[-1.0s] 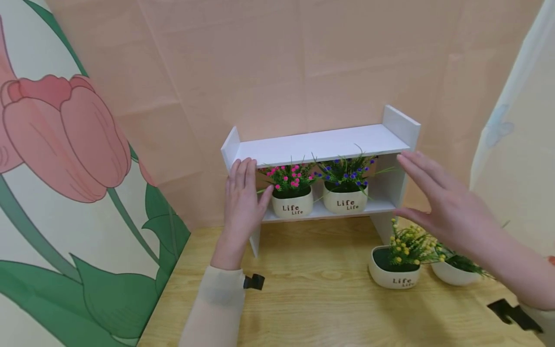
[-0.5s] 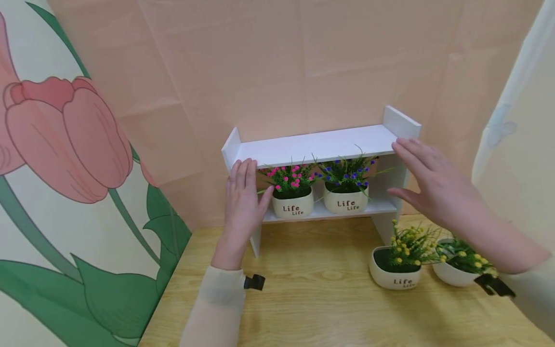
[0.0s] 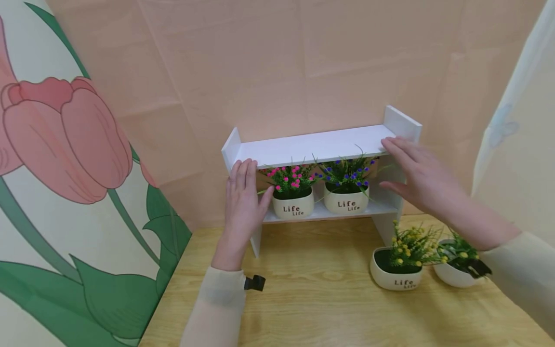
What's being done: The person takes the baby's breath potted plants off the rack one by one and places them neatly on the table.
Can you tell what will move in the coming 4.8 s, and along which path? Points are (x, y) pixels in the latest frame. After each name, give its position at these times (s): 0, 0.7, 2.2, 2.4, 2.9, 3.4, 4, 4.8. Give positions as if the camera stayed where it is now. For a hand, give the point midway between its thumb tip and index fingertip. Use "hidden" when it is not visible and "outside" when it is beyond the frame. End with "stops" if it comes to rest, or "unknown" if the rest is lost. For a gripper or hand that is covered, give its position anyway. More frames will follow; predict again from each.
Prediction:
left hand: (273, 174) (273, 174) (269, 207) (270, 209) (279, 210) (285, 199) (295, 192) (295, 193)

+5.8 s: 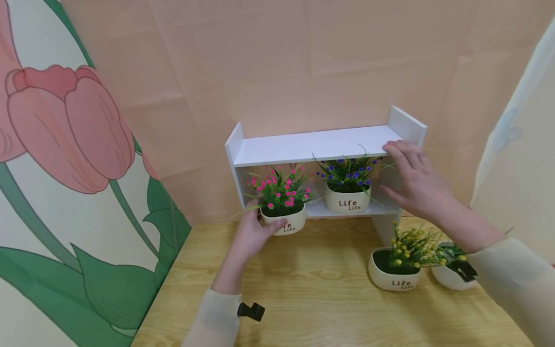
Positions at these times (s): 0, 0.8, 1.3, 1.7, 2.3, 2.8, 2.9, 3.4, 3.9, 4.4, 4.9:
white pot with pink flowers: (283, 206) (287, 224) (293, 238) (304, 248) (316, 259) (328, 263) (330, 264) (335, 261) (338, 260) stops
left hand: (287, 208) (291, 226) (296, 238) (305, 247) (316, 256) (328, 262) (332, 262) (337, 261) (338, 259) (342, 259) (337, 259)

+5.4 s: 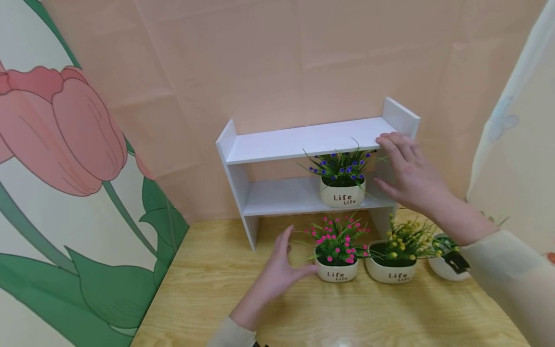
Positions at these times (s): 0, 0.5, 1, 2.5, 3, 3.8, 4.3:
left hand: (314, 245) (308, 223) (317, 202) (341, 179) (344, 183) (347, 185) unknown

